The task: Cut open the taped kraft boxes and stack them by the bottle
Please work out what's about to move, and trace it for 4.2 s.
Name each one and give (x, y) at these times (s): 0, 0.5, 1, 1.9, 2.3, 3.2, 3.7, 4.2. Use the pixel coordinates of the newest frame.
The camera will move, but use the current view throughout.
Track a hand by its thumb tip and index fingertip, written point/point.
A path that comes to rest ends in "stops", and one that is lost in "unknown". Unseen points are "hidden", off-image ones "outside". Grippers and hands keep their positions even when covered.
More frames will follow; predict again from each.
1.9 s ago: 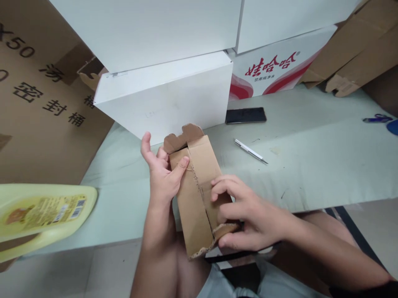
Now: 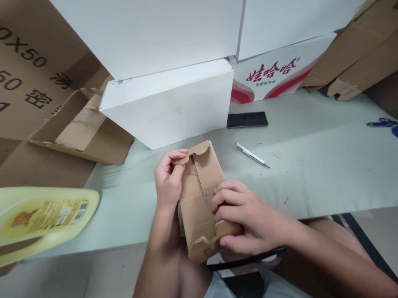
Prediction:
right hand: (218, 244)/(221, 232) (218, 243)/(221, 232) (218, 244)/(220, 232) (217, 241)/(220, 231) (217, 240)/(214, 228) (217, 239)/(215, 227) (225, 222)/(219, 226) (241, 165)/(238, 162)

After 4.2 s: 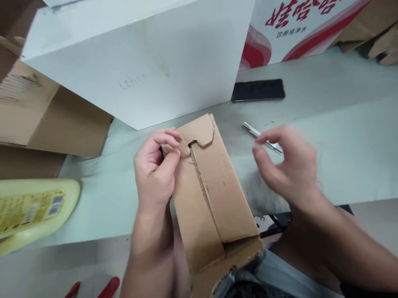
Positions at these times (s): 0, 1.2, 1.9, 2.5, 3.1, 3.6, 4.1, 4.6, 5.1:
small taped kraft box: (211, 203) (222, 174) (238, 213) (277, 192) (270, 187) (271, 187) (277, 187) (274, 196) (273, 181)
white utility knife: (261, 137) (336, 139) (298, 204) hidden outside (390, 250) hidden (277, 141) (324, 134)
left hand: (179, 150)/(178, 150) (147, 139)/(171, 142) (209, 168)/(206, 138) (245, 164)/(250, 147) (241, 164)/(251, 144) (242, 163)/(250, 145) (229, 164)/(239, 142) (239, 154)/(228, 138) (230, 143)/(216, 128)
right hand: (254, 152)/(250, 148) (311, 161)/(303, 157) (301, 229)/(259, 217) unknown

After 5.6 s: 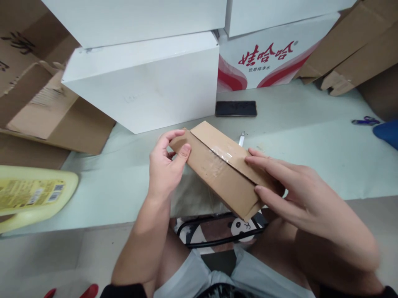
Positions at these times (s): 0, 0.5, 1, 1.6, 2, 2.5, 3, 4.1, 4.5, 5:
small taped kraft box: (225, 170) (225, 170) (222, 175) (243, 193) (243, 192) (244, 193) (242, 194) (242, 194) (241, 189) (242, 185)
left hand: (191, 143)/(183, 134) (183, 144)/(174, 134) (153, 142)/(154, 155) (203, 173)/(205, 159) (202, 167)/(209, 161) (195, 157)/(175, 170) (188, 159)/(174, 167) (190, 160)/(181, 166) (193, 155)/(185, 161) (203, 161)/(190, 161)
right hand: (256, 183)/(242, 163) (276, 157)/(260, 148) (276, 159)/(261, 154) (293, 162)/(277, 160) (292, 165)/(277, 163) (296, 165)/(281, 166) (295, 163)/(282, 165) (290, 169)/(277, 169) (284, 165)/(276, 163) (285, 153)/(274, 154)

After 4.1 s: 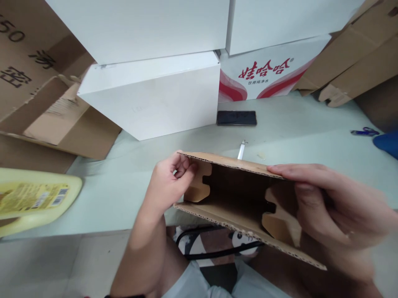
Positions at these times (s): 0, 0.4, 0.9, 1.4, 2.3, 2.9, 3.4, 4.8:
small taped kraft box: (241, 204) (241, 199) (241, 195) (241, 201) (226, 169) (226, 177) (231, 160) (232, 159)
left hand: (192, 168)/(183, 174) (195, 163)/(187, 169) (204, 169)/(192, 170) (210, 183)/(211, 183) (186, 172)/(178, 178) (181, 170)/(174, 178) (164, 151)/(158, 168) (173, 155)/(137, 130)
right hand: (288, 180)/(275, 180) (282, 177)/(273, 175) (283, 165)/(272, 165) (284, 167)/(269, 168) (295, 177)/(288, 178) (271, 187)/(259, 189) unknown

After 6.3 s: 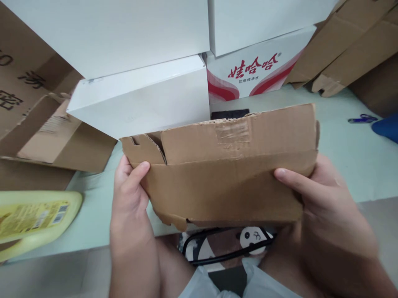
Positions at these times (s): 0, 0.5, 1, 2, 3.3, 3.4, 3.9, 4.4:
small taped kraft box: (225, 167) (225, 169) (225, 170) (223, 166) (216, 166) stops
left hand: (150, 161)/(142, 148) (154, 158)/(152, 145) (153, 159)/(150, 146) (158, 158)/(148, 149) (161, 156)/(150, 150) stops
right hand: (270, 165)/(271, 151) (266, 160)/(265, 148) (267, 160)/(265, 148) (266, 160)/(263, 148) (258, 157)/(254, 147) (258, 157)/(254, 147) (257, 157)/(253, 150) (253, 158)/(248, 155)

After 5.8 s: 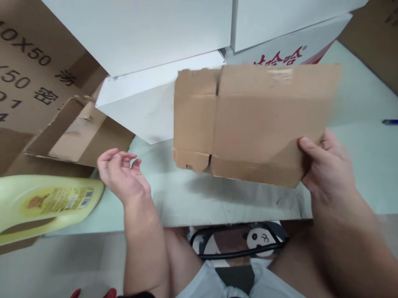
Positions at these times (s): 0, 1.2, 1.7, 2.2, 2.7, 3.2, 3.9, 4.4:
small taped kraft box: (255, 123) (226, 129) outside (338, 69) stops
kraft box with torn flap: (81, 134) (81, 134) (81, 134) (81, 134) (84, 143) (138, 173) (192, 208) (189, 203)
left hand: (125, 153)/(118, 153) (161, 150)/(148, 145) (169, 154)/(152, 171) (156, 155)/(140, 174) (30, 196)/(51, 219) outside (132, 168)/(149, 156) (166, 161)/(159, 147)
right hand: (294, 136)/(299, 127) (281, 157)/(276, 149) outside (310, 94)/(326, 103) (61, 149)/(76, 156) (112, 186)/(134, 190) (251, 207)/(231, 212) (202, 253)/(195, 215)

